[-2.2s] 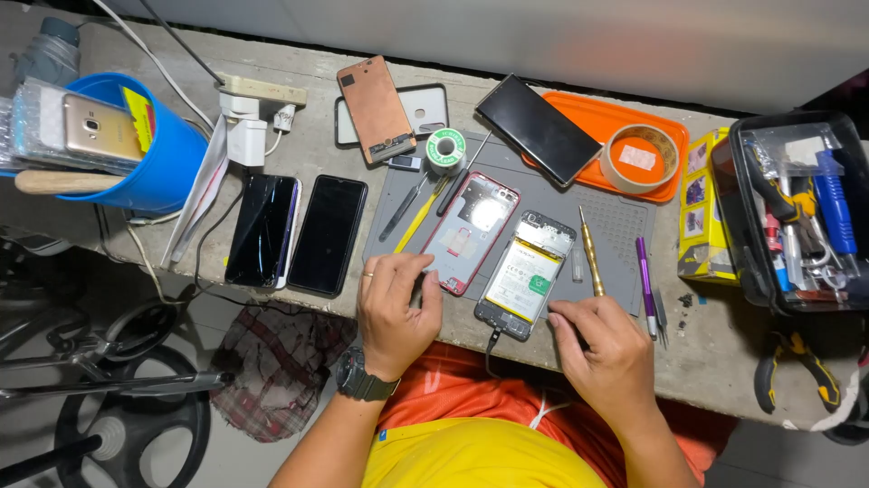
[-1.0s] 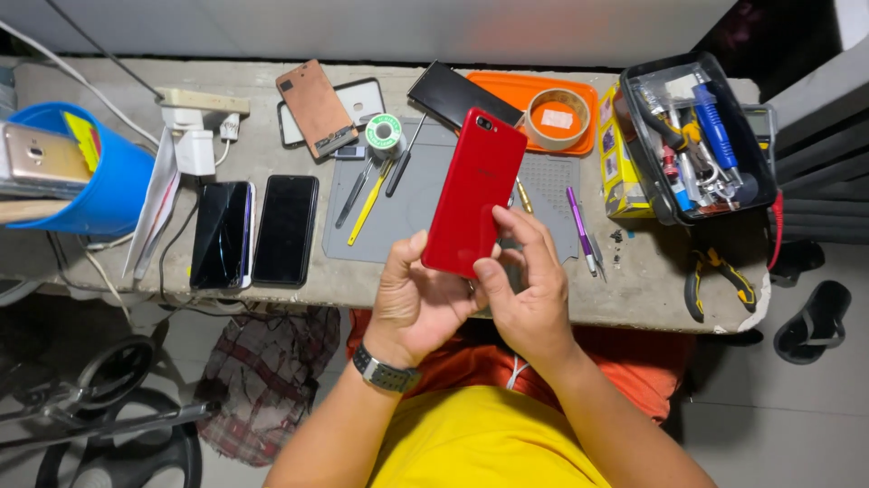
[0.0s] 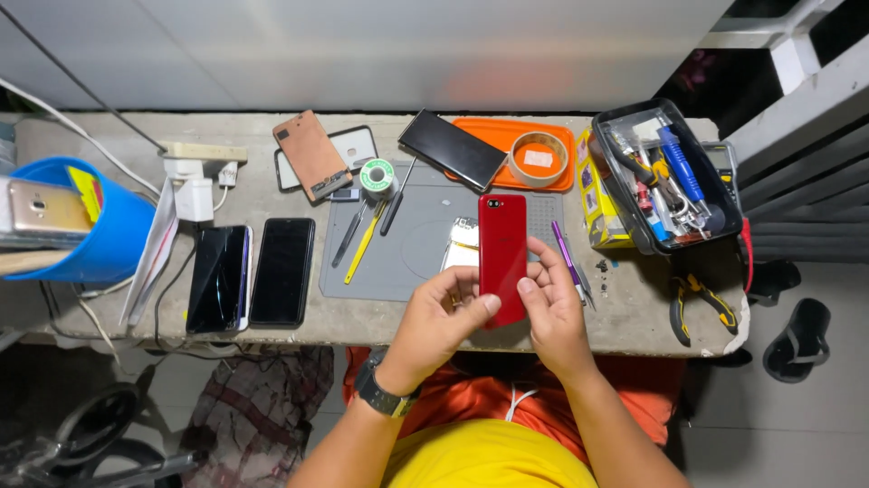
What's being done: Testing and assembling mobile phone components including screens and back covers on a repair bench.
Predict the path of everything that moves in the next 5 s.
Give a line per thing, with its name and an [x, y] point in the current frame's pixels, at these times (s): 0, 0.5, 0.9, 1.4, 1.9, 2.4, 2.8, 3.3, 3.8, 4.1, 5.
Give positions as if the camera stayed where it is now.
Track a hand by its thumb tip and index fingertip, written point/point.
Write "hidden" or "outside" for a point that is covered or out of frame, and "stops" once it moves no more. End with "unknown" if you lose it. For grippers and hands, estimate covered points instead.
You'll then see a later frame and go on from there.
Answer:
red phone back cover: [502, 259] [508, 278] [506, 295] [489, 315] [494, 312] [494, 312] [492, 312] [499, 296] [499, 294] stops
left hand: [500, 299]/[495, 271] [512, 285]/[511, 262] [484, 275]/[430, 225] [478, 291]/[488, 259] [485, 289]/[495, 258] [485, 289]/[494, 257] [485, 288]/[493, 257] [481, 304]/[463, 248] [484, 291]/[465, 252] [482, 287]/[470, 265] [482, 288]/[471, 270]
right hand: [527, 280]/[529, 241] [526, 298]/[492, 252] [547, 288]/[499, 310] [518, 298]/[510, 281] [522, 295]/[511, 277] [522, 295]/[513, 278] [521, 296]/[513, 279] [537, 297]/[532, 277] [534, 303]/[522, 267] [528, 301]/[506, 265] [533, 302]/[508, 268]

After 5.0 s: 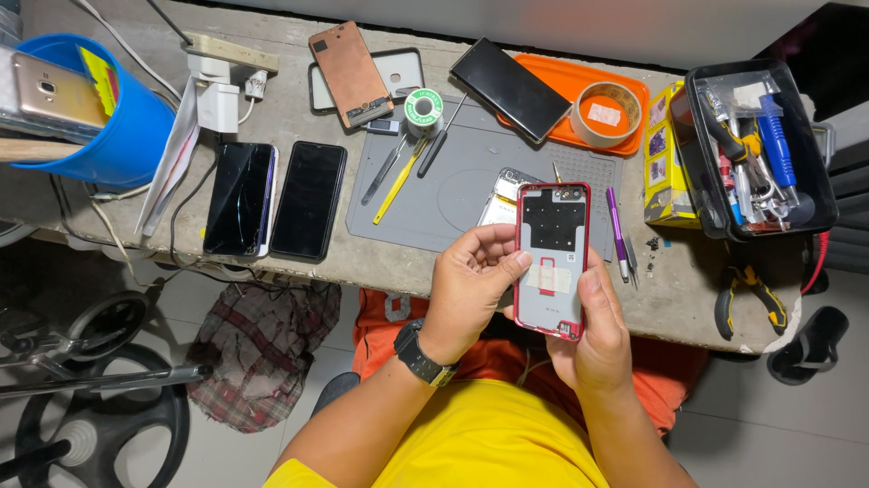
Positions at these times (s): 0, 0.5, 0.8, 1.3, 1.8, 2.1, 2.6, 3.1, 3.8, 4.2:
red phone back cover: [553, 260] [560, 252] [558, 251] [561, 254] [562, 255] [561, 256] [561, 255] [559, 257] [557, 256] [643, 239]
left hand: [525, 251]/[512, 230] [555, 268]/[524, 236] [549, 266]/[522, 237] [532, 257]/[517, 232] [533, 257]/[517, 232] [534, 257]/[522, 235] [533, 257]/[518, 234] [532, 258]/[516, 237] [530, 259]/[512, 234] [504, 240]/[487, 210]
right hand: [589, 275]/[563, 233] [589, 259]/[569, 234] [586, 256]/[569, 232] [600, 268]/[588, 234] [595, 269]/[582, 234] [596, 270]/[583, 236] [594, 270]/[580, 234] [595, 269]/[579, 234] [592, 269]/[578, 236] [672, 256]/[699, 217]

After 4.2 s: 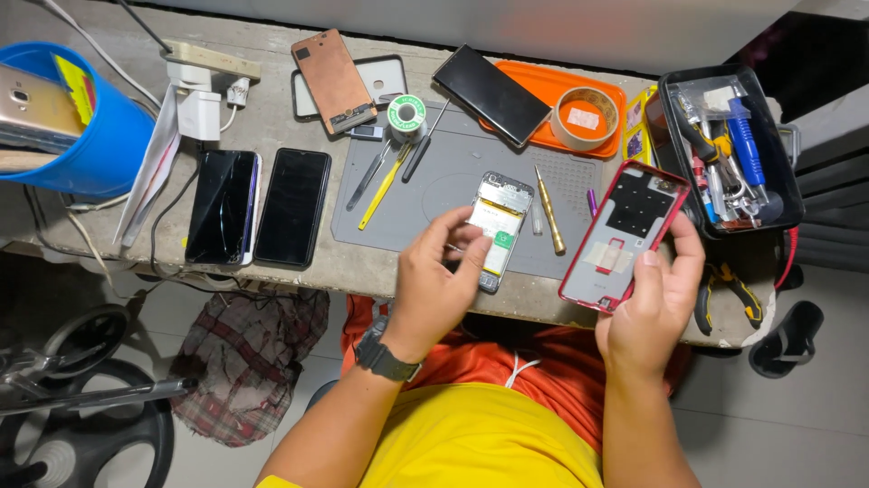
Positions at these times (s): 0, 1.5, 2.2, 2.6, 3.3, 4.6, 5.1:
red phone back cover: [625, 239] [561, 226] [547, 220] [524, 212] stops
opened phone with exposed battery: [494, 232] [424, 214] [405, 220] [399, 221] [400, 227] [414, 228] [439, 220]
left hand: [489, 242]/[472, 213] [430, 207]/[424, 198] [386, 199]/[429, 191] [370, 194]/[423, 176] [362, 195]/[420, 187] [364, 198]/[423, 185] [454, 201]/[416, 169]
right hand: [652, 254]/[677, 216] [589, 244]/[585, 211] [578, 220]/[566, 184] [532, 213]/[527, 198] [482, 253]/[488, 247] [664, 258]/[666, 285] unknown

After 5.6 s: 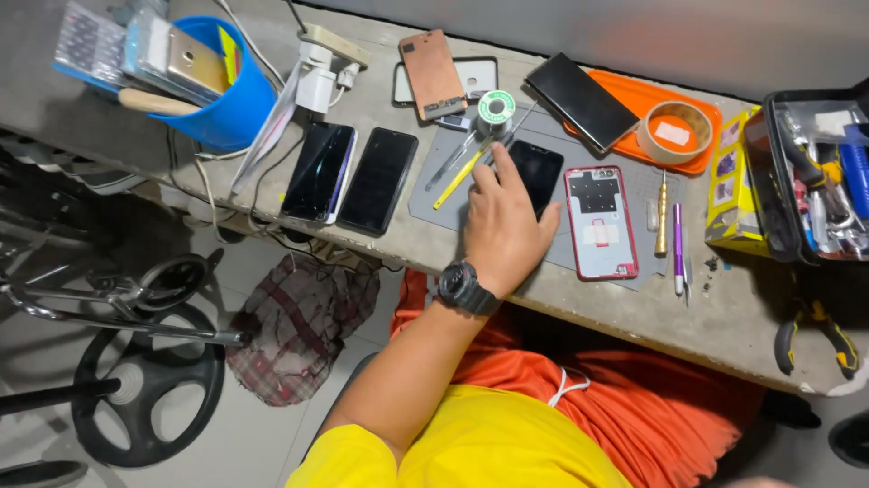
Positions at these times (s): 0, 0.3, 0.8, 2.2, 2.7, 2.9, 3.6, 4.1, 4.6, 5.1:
opened phone with exposed battery: [528, 191] [529, 192] [607, 207] [517, 197] [527, 203] [521, 205] [526, 208] stops
left hand: [557, 208]/[495, 145] [554, 215]/[514, 147] [596, 208]/[596, 166] [563, 202]/[488, 138] [541, 200]/[493, 151] [521, 222]/[482, 162] [514, 224]/[486, 164] [517, 221]/[490, 162] stops

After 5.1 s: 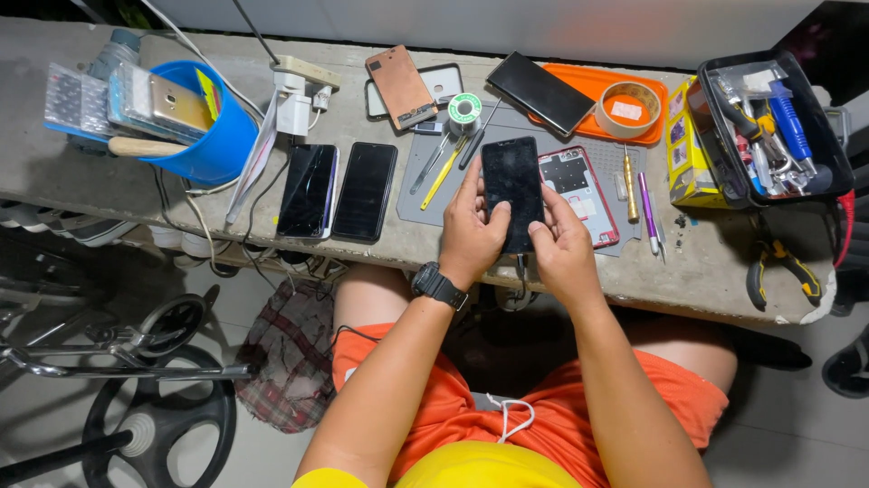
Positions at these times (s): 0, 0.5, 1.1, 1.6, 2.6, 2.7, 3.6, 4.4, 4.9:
opened phone with exposed battery: [513, 194] [510, 194] [509, 192] [508, 193] [478, 196] [475, 196] [479, 202] [488, 207] [489, 207]
left hand: [499, 207]/[473, 158] [499, 206]/[471, 157] [496, 205]/[468, 156] [500, 203]/[470, 155] [459, 180]/[499, 174] [457, 182]/[497, 173] [455, 180]/[498, 172] [465, 181]/[493, 180] [466, 179]/[494, 182]
right hand: [537, 223]/[536, 183] [538, 223]/[538, 181] [537, 220]/[535, 178] [534, 220]/[535, 177] [514, 216]/[503, 202] [510, 217]/[501, 203] [509, 220]/[502, 205] [520, 217]/[527, 184] [517, 219]/[522, 185]

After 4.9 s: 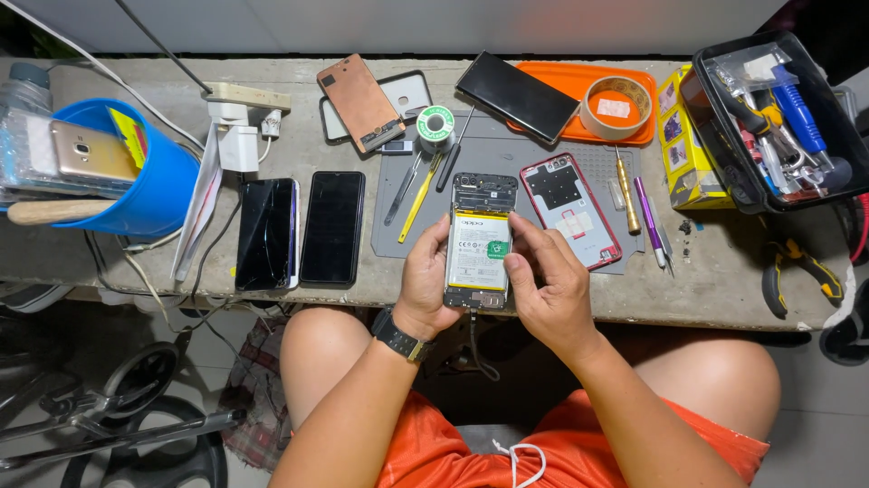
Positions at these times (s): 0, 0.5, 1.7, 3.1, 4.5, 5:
right hand: [513, 254]/[515, 216] [512, 254]/[514, 216] [510, 255]/[513, 215] [518, 254]/[507, 219] [479, 288]/[493, 222] [487, 294]/[493, 223]

